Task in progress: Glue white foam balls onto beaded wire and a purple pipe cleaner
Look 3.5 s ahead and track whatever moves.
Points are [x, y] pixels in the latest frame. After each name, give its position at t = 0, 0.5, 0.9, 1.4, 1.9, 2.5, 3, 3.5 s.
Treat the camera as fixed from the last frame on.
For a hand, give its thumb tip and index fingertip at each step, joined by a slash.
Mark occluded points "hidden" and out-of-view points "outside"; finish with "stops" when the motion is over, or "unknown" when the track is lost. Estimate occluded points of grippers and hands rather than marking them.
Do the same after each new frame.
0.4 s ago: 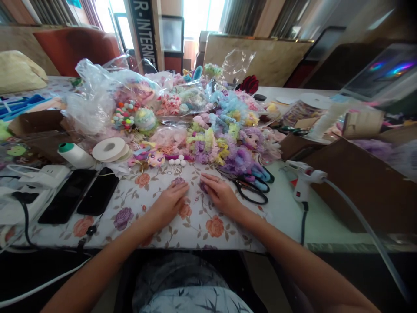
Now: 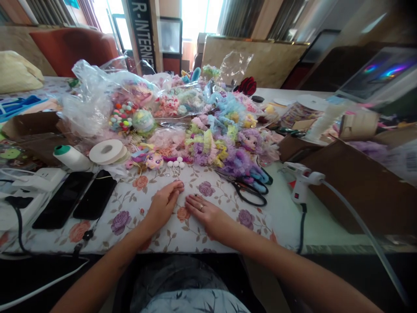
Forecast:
left hand: [179, 189]/[183, 181] [180, 190]/[183, 186] [185, 187]/[191, 186] [169, 183]/[172, 178] [167, 181]/[169, 175] [184, 188]/[189, 183] [182, 186]/[186, 182] [180, 185]/[182, 181]
right hand: [196, 216]/[184, 204] [202, 197]/[197, 196] [191, 197]/[182, 202] [199, 189]/[187, 184] [205, 221]/[197, 212] [211, 200]/[205, 200] [212, 212]/[201, 198] [217, 242]/[206, 236]

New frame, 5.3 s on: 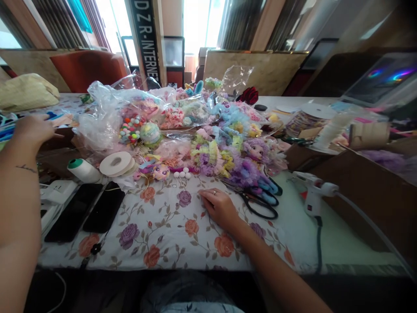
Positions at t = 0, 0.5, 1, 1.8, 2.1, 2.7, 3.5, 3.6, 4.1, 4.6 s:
white foam ball: [186, 170] [186, 170] [186, 170] hidden hidden [206, 193] [205, 195] stops
right hand: [204, 196]/[196, 194] [203, 198]/[197, 196] [202, 196]/[195, 188] [211, 188]/[202, 184] [214, 190]/[208, 188] [206, 197]/[204, 191] [205, 198]/[205, 195] [205, 197]/[205, 195] [201, 199]/[204, 199] [203, 197]/[201, 197]

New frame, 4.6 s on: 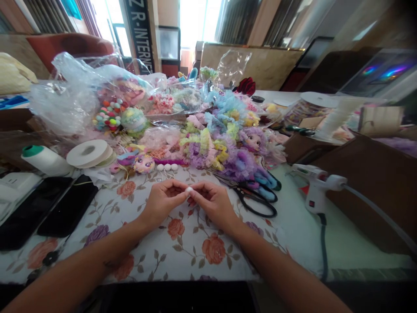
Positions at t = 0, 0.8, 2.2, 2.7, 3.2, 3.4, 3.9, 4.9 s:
white foam ball: [189, 190] [188, 193] [188, 197] [183, 189] [179, 183] stops
white hot glue gun: [318, 183] [318, 183] [318, 183] [319, 184] [334, 187] [280, 200] [225, 207] [220, 207]
left hand: [191, 192]/[188, 189] [192, 194]/[189, 192] [191, 199]/[189, 195] [185, 190]/[181, 189] [180, 182]/[176, 179] stops
right hand: [188, 191]/[187, 191] [186, 194]/[190, 195] [187, 196]/[194, 199] [301, 198]/[311, 192] [305, 193]/[308, 197] [255, 210]/[250, 203] [207, 222]/[203, 220] [206, 217]/[207, 229]

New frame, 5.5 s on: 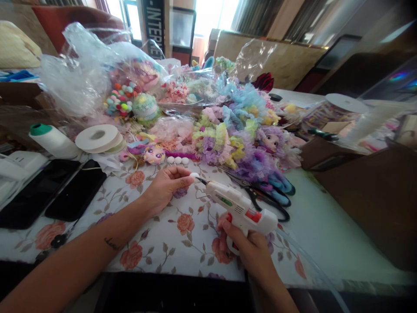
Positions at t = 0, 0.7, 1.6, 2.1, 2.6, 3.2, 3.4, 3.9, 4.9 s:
white foam ball: [194, 177] [194, 177] [193, 174] [187, 170] [171, 156] [175, 159] [187, 167] [192, 175] [193, 176]
white hot glue gun: [239, 209] [239, 208] [235, 214] [354, 198] [345, 194] stops
left hand: [196, 178]/[190, 175] [195, 177]/[190, 175] [194, 174]/[187, 172] [188, 170]/[182, 165] [174, 155]/[168, 154] [179, 158]/[173, 157] [188, 167]/[184, 164] [195, 174]/[190, 172] [195, 176]/[190, 174]
right hand: [222, 216]/[222, 231] [221, 216]/[222, 232] [217, 221]/[219, 236] [326, 201]/[328, 207] [303, 203]/[303, 211] [194, 178]/[193, 183] [206, 180]/[205, 184] [205, 186]/[206, 186] [207, 184]/[206, 186]

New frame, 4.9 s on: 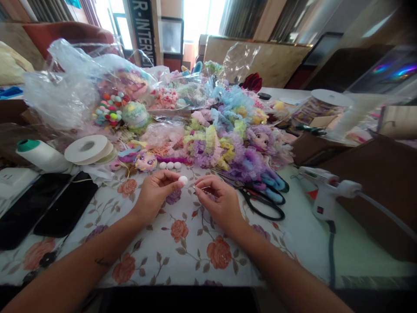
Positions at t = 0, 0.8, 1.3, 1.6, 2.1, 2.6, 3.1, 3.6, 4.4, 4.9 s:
white foam ball: [183, 181] [189, 186] [189, 187] [189, 187] [190, 188] [187, 184] [187, 184] [187, 188] stops
left hand: [185, 181]/[181, 179] [189, 187]/[187, 186] [190, 188]/[188, 187] [190, 188]/[188, 188] [190, 192]/[188, 190] [188, 187]/[184, 183] [190, 189]/[186, 183] [190, 192]/[190, 186] stops

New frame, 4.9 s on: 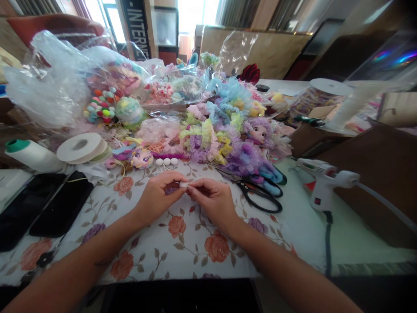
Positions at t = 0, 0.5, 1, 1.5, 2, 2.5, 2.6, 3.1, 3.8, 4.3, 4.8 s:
short pearl-beaded wire: hidden [192, 185] [186, 197] [191, 193] [183, 195] [182, 194] [176, 190] [184, 195] [174, 176] [181, 175] [185, 179]
left hand: [186, 186]/[188, 182] [185, 182]/[185, 180] [187, 189]/[185, 182] [186, 185]/[183, 186] [185, 187]/[186, 182] [185, 186]/[185, 185] [186, 184]/[186, 182] [189, 187]/[186, 184] [183, 182]/[182, 176] [186, 185]/[185, 181] [183, 187]/[186, 185]

